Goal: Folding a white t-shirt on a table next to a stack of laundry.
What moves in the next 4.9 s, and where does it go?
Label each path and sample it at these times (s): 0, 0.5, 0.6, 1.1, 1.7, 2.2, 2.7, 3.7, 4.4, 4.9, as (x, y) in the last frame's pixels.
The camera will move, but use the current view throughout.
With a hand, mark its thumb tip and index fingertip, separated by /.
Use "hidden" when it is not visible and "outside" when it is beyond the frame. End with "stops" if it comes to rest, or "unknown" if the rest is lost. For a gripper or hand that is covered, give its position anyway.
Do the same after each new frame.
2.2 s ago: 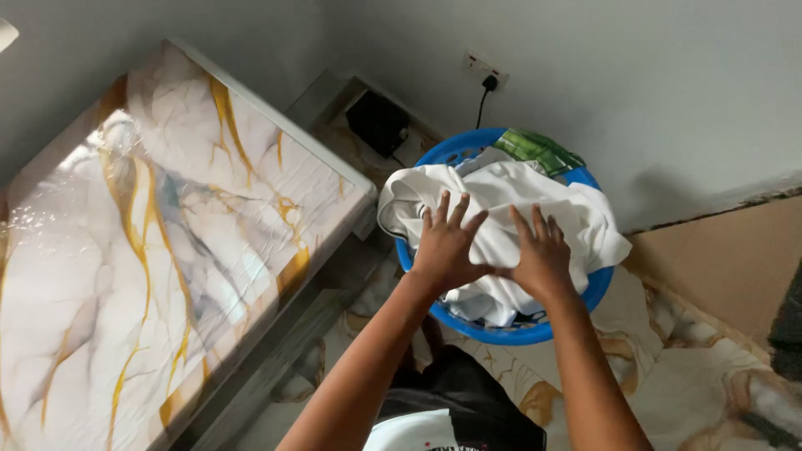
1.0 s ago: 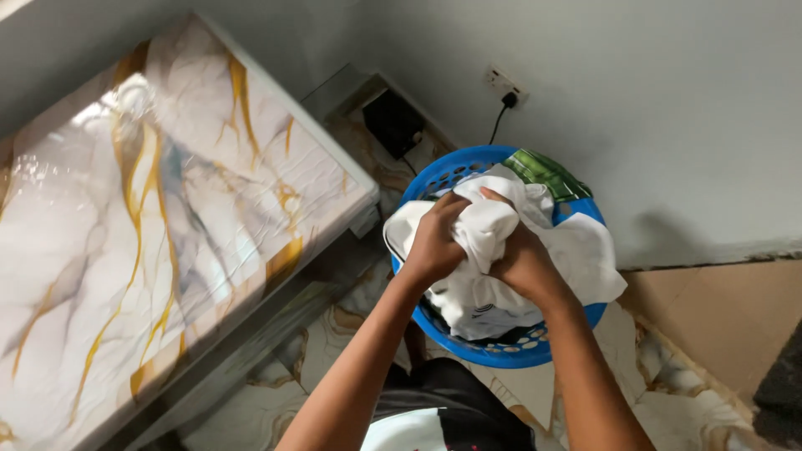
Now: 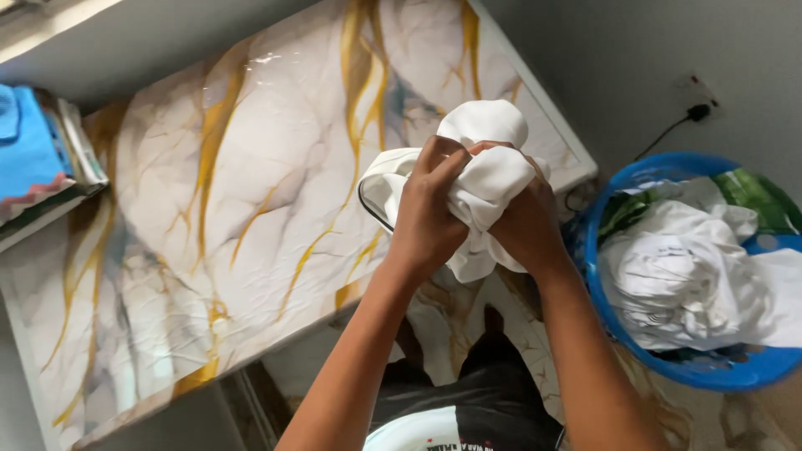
white sleeveless t-shirt: (474, 188) (332, 164) (309, 154) (243, 116) (251, 133) (247, 134) (220, 121) (255, 129) (262, 146) (270, 163)
left hand: (472, 210)/(488, 146) (326, 183)/(313, 140) (297, 171)/(282, 128) (220, 183)/(192, 117) (210, 209)/(216, 159) (196, 205)/(211, 157) (122, 182)/(123, 172) (175, 139)/(162, 137) (176, 178)/(129, 179) (216, 140)/(202, 126)
right hand: (451, 233)/(457, 194) (329, 178)/(319, 132) (321, 161)/(298, 116) (325, 145)/(270, 92) (317, 166)/(280, 116) (317, 162)/(282, 116) (314, 144)/(310, 114) (304, 71)/(320, 63) (356, 127)/(396, 88) (297, 126)/(284, 79)

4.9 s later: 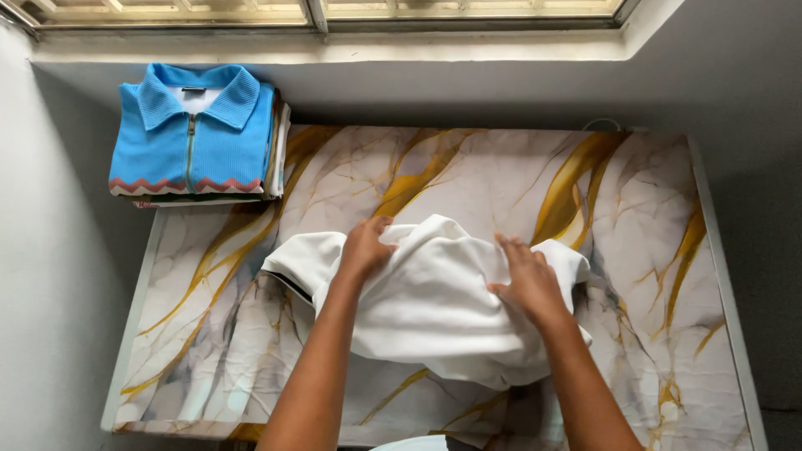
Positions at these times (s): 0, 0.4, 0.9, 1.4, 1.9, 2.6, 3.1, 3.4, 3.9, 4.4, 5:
white sleeveless t-shirt: (439, 298) (439, 313) (437, 266) (440, 275) (438, 284) (438, 279) (441, 273) (440, 257) (443, 267) (436, 274) (460, 285)
left hand: (395, 243)/(388, 220) (411, 272)/(418, 250) (342, 223)/(341, 222) (374, 237)/(339, 235) (367, 237)/(359, 233) (364, 214)/(345, 216) (320, 184)/(320, 197) (359, 165)/(332, 136) (366, 254)/(359, 238) (380, 262)/(355, 229) (336, 232)/(328, 217)
right hand: (489, 285)/(498, 231) (488, 297)/(480, 270) (541, 238)/(537, 234) (567, 254)/(602, 241) (565, 249)/(590, 233) (576, 227)/(608, 208) (587, 233)/(586, 236) (589, 224)/(597, 215) (575, 291)/(578, 286) (530, 281)/(546, 282) (599, 270)/(649, 260)

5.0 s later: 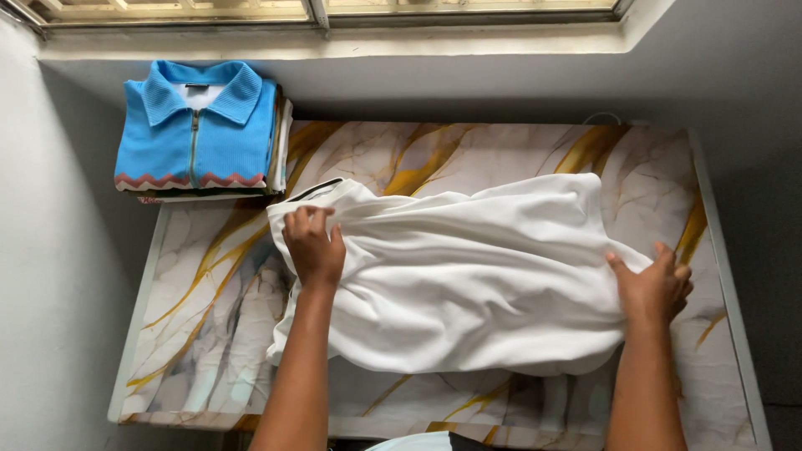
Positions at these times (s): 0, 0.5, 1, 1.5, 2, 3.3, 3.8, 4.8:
white sleeveless t-shirt: (464, 278) (459, 267) (444, 267) (444, 275) (450, 250) stops
left hand: (340, 227)/(333, 213) (362, 178)/(342, 190) (336, 193)/(324, 188) (342, 197)/(327, 206) (331, 134)/(327, 146) (372, 249)/(366, 248) (336, 216)/(333, 216) (295, 180)/(288, 181)
right hand: (604, 260)/(654, 249) (556, 185)/(559, 153) (561, 248)/(557, 234) (576, 214)/(590, 223) (628, 179)/(630, 184) (604, 190)/(612, 202) (595, 213)/(614, 210) (608, 214)/(647, 195)

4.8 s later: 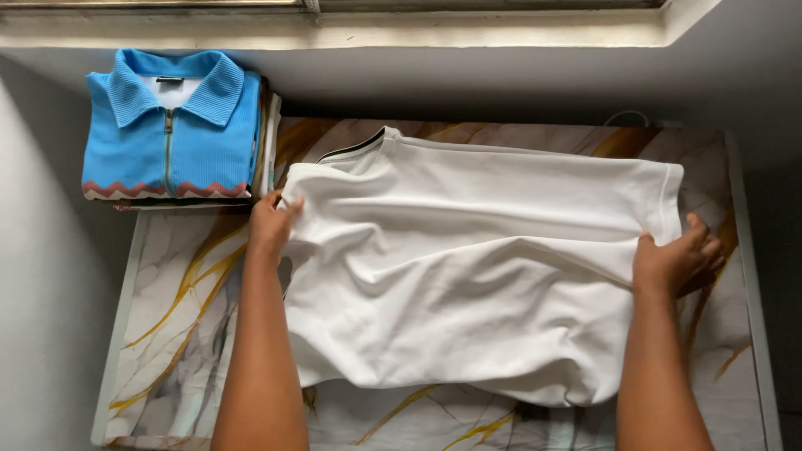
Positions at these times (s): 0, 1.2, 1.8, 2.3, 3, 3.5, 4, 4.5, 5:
white sleeveless t-shirt: (470, 266) (473, 271) (469, 279) (471, 287) (488, 292) (490, 292) (494, 277) (495, 279) (481, 356)
left hand: (297, 187)/(289, 187) (283, 232)/(269, 228) (289, 279)/(280, 281) (250, 278)/(245, 281) (376, 423)/(359, 313) (343, 342)/(353, 310) (342, 313)/(355, 284) (352, 299)/(364, 277) (348, 324)/(348, 320)
right hand: (646, 235)/(695, 218) (569, 282)/(579, 260) (568, 289)/(579, 258) (571, 304)/(590, 275) (555, 412)/(553, 335) (557, 383)/(560, 330) (588, 358)/(580, 316) (580, 315)/(597, 297) (588, 326)/(590, 318)

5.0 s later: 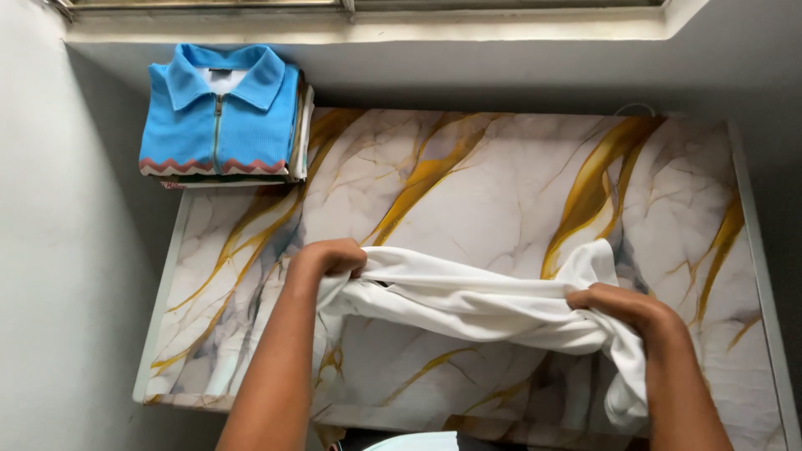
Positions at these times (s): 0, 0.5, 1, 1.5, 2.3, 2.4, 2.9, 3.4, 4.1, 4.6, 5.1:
white sleeveless t-shirt: (476, 301) (483, 240) (482, 240) (491, 246) (482, 286) (481, 286) (478, 286) (474, 275) (461, 253) (471, 254) (481, 260)
left hand: (353, 273)/(353, 274) (372, 191)/(359, 181) (422, 259)/(406, 222) (420, 261)/(408, 231) (405, 291)/(384, 280) (414, 273)/(389, 269) (413, 249)/(395, 242) (408, 213)/(401, 212) (392, 130)/(373, 111) (402, 231)/(392, 210) (402, 254)/(392, 230)
right hand: (573, 269)/(575, 266) (602, 207)/(610, 197) (574, 261)/(593, 249) (577, 272)/(628, 241) (591, 294)/(599, 288) (596, 283)/(605, 280) (620, 251)/(636, 224) (667, 203)/(663, 214) (663, 165)/(655, 162) (631, 245)/(643, 244) (630, 285)/(632, 270)

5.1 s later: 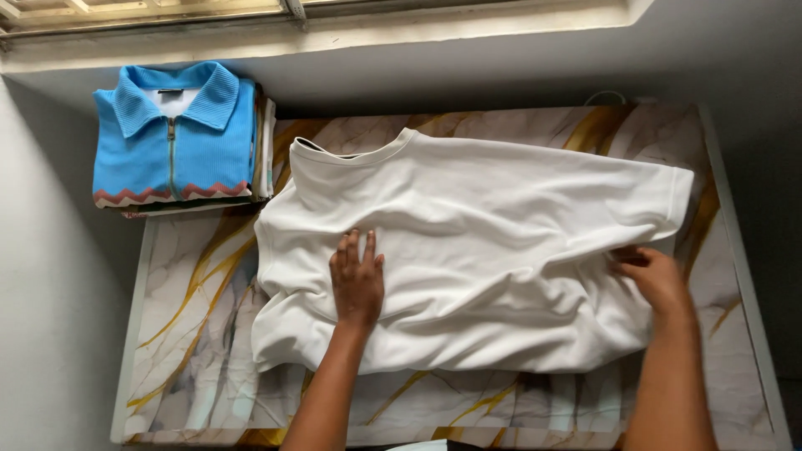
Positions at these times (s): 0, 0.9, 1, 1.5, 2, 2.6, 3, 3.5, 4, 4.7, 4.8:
white sleeveless t-shirt: (466, 256) (465, 261) (465, 261) (453, 251) (454, 254) (442, 249) (450, 248) (458, 252) (473, 265) (509, 288) (517, 291)
left hand: (383, 257)/(371, 233) (390, 258)/(380, 226) (390, 254)/(365, 219) (315, 221)/(293, 203) (273, 215)/(263, 216) (265, 182)/(253, 179) (398, 208)/(388, 192) (429, 230)/(400, 193) (477, 288)/(465, 252) (521, 376)/(492, 326) (545, 426)/(527, 360)
right hand: (620, 268)/(621, 252) (535, 239)/(547, 215) (513, 238)/(545, 209) (507, 214)/(541, 183) (511, 227)/(544, 197) (456, 221)/(471, 185) (499, 205)/(517, 181) (588, 207)/(614, 178) (557, 271)/(563, 244) (579, 350)/(578, 332) (586, 388)/(579, 339)

